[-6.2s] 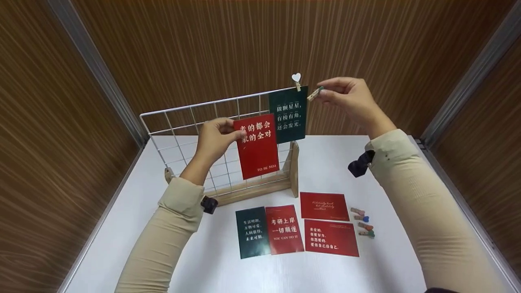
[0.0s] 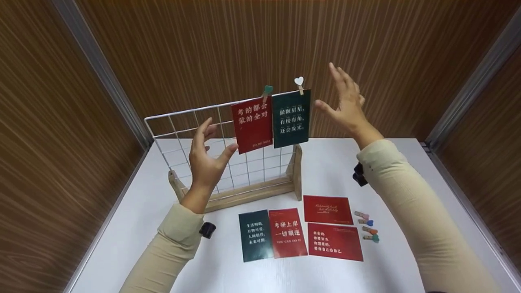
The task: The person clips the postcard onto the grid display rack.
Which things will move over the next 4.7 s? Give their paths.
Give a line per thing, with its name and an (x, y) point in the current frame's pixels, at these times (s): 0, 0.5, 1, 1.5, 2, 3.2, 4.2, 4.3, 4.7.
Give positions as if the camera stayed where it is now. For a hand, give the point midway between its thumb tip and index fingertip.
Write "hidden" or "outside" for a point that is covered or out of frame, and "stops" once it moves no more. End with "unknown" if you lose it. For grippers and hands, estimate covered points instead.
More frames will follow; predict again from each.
left hand: (228, 130) (227, 151) (232, 171) (240, 187) (243, 197) (250, 214) stops
right hand: (326, 82) (338, 107) (348, 132) (359, 160) (366, 183) (367, 208) stops

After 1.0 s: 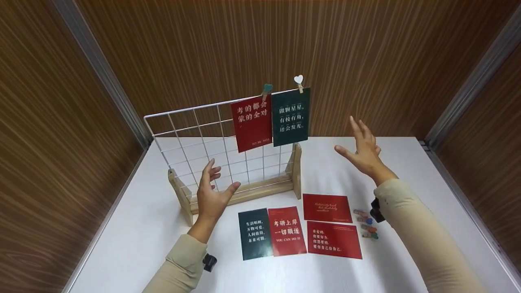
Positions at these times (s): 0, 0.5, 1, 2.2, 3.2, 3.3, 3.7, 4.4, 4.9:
wooden clip with pink heart: (361, 212) (361, 212) (361, 212) (361, 212) (359, 214) (360, 214) (360, 210) (359, 208) (360, 198)
left hand: (232, 170) (240, 185) (242, 195) (249, 213) (251, 214) (251, 214) (251, 213) (251, 212) (247, 211)
right hand: (347, 131) (358, 159) (365, 181) (366, 206) (367, 212) (367, 212) (366, 209) (366, 207) (367, 198)

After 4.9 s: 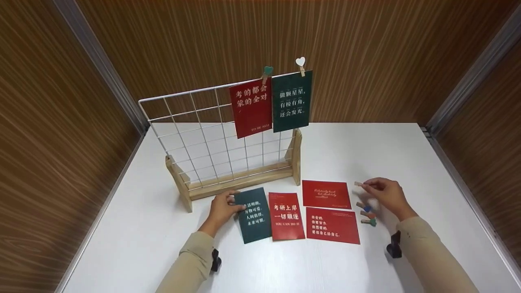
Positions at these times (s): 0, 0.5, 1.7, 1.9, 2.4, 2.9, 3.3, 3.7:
dark green postcard reading 生活明朗: (253, 216) (247, 209) (243, 185) (242, 181) (240, 171) (234, 158) (227, 148) (220, 141)
wooden clip with pink heart: (361, 185) (361, 170) (351, 122) (349, 116) (342, 95) (328, 84) (311, 79) (296, 76)
left hand: (246, 197) (237, 196) (235, 172) (234, 168) (232, 157) (225, 143) (218, 134) (209, 128)
right hand: (367, 185) (367, 169) (359, 122) (357, 115) (351, 94) (337, 81) (320, 76) (305, 71)

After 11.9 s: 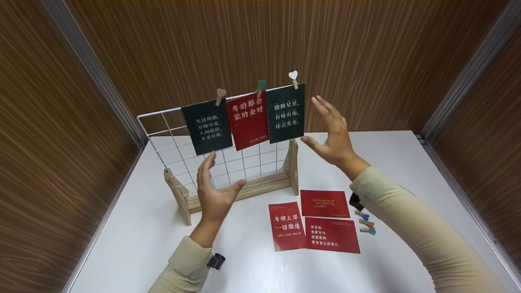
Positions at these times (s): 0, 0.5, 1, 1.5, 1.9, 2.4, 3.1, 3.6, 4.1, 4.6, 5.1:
left hand: (235, 164) (255, 181) (266, 194) (270, 199) (270, 199) (274, 200) (279, 206) stops
right hand: (311, 117) (333, 139) (342, 163) (353, 179) (362, 192) (364, 203) (365, 210) (365, 211) (367, 213) (364, 210) (361, 206)

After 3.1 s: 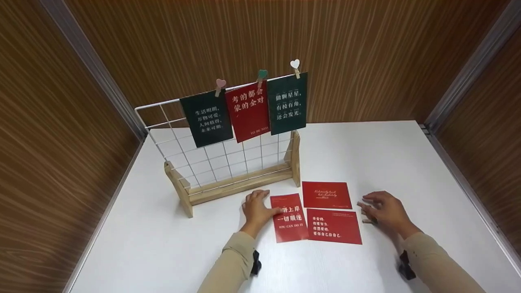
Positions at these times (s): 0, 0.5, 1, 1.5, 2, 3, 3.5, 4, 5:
red postcard reading YOU CAN DO IT: (289, 218) (289, 218) (290, 218) (289, 218) (288, 218) (282, 212) (273, 211) (272, 203) (252, 183)
wooden clip with blue heart: (363, 205) (363, 204) (364, 204) (362, 201) (361, 198) (360, 173) (357, 161) (348, 153) (319, 126)
left hand: (281, 198) (282, 198) (283, 197) (282, 197) (281, 200) (275, 197) (268, 194) (267, 186) (246, 166)
right hand: (367, 201) (367, 202) (369, 204) (366, 201) (363, 197) (362, 171) (360, 159) (353, 152) (326, 123)

